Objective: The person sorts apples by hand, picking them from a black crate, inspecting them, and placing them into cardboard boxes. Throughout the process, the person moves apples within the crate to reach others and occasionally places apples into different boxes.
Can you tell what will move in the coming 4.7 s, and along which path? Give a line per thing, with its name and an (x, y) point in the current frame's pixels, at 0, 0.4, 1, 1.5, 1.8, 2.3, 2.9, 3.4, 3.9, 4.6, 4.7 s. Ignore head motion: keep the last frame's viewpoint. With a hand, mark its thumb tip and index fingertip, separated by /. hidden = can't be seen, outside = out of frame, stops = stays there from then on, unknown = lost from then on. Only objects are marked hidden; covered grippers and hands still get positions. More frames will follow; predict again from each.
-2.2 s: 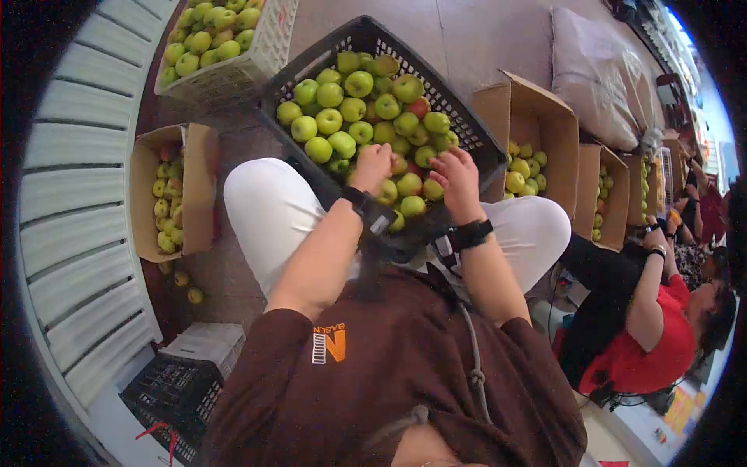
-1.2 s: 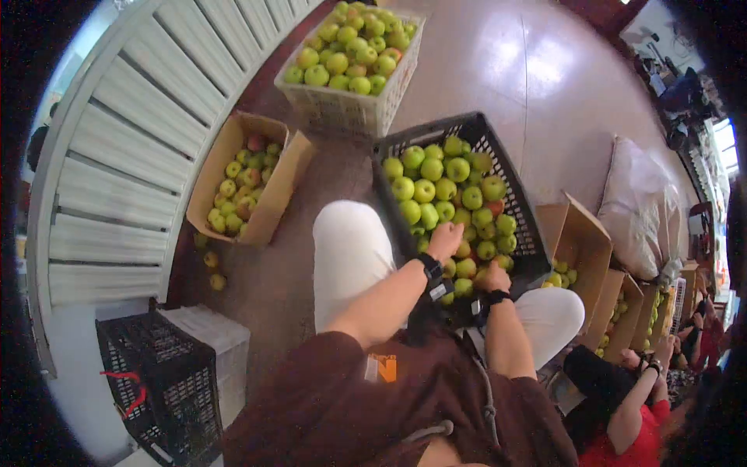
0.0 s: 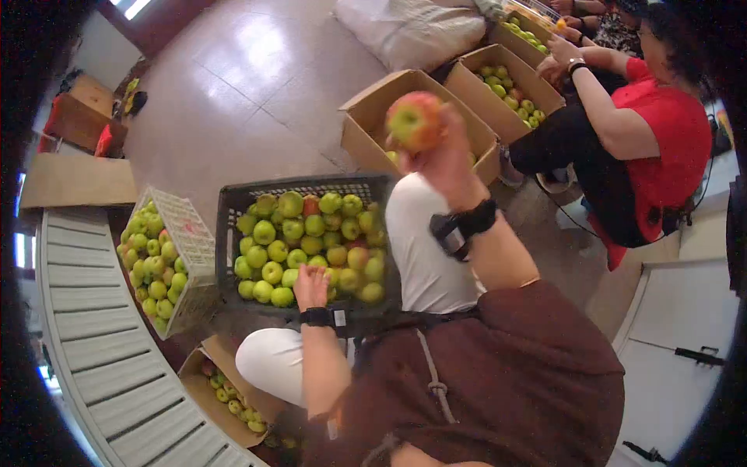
red-blushed yellow-green apple: (416, 120) (475, 144) (444, 138) stops
left hand: (302, 264)/(311, 267) (323, 268)/(317, 269) (326, 268)/(316, 266) (313, 255)/(318, 259) (315, 255)/(316, 257) (269, 276)/(261, 279) (277, 277)/(271, 277) (292, 284)/(289, 284) (313, 287)/(306, 285) (341, 287)/(335, 283) (343, 291)/(335, 285)
right hand: (438, 106)/(403, 111) (480, 132)/(474, 135) (436, 138)/(451, 132) (439, 145)/(448, 135) (453, 137)/(455, 131) (373, 117)/(358, 112) (322, 250)/(322, 245) (326, 248)/(326, 244) (324, 259)/(325, 253) stops

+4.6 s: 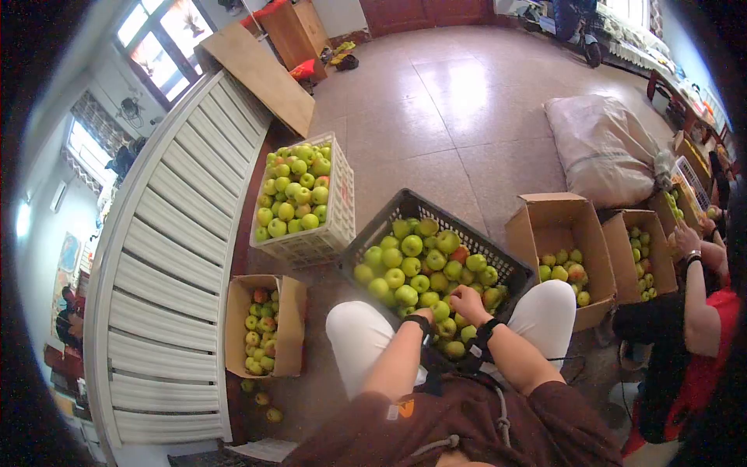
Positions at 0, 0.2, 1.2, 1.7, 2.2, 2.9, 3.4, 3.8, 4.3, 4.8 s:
green apple: (446, 328) (446, 328) (446, 325) (446, 324) (520, 239) (562, 258) (545, 268) hidden hidden hidden
yellow-green apple: (440, 311) (440, 311) (440, 311) (440, 311) (440, 311) (440, 311) (440, 315) (444, 307) (443, 291) (439, 291)
left hand: (434, 328)/(430, 322) (437, 332)/(433, 324) (441, 323)/(440, 320) (435, 296)/(432, 299) (439, 297)/(440, 301) (444, 301)/(441, 303) (446, 302)/(436, 303) (449, 296)/(443, 300) (436, 275)/(445, 283) (443, 302)/(437, 284)
right hand: (452, 298)/(453, 295) (452, 300)/(453, 297) (448, 339)/(439, 331) (434, 320)/(438, 317) (529, 227)/(519, 228) (558, 255)/(562, 250) (537, 267)/(544, 260) (548, 262)/(549, 260) (586, 223)/(578, 216) (442, 304)/(453, 287)

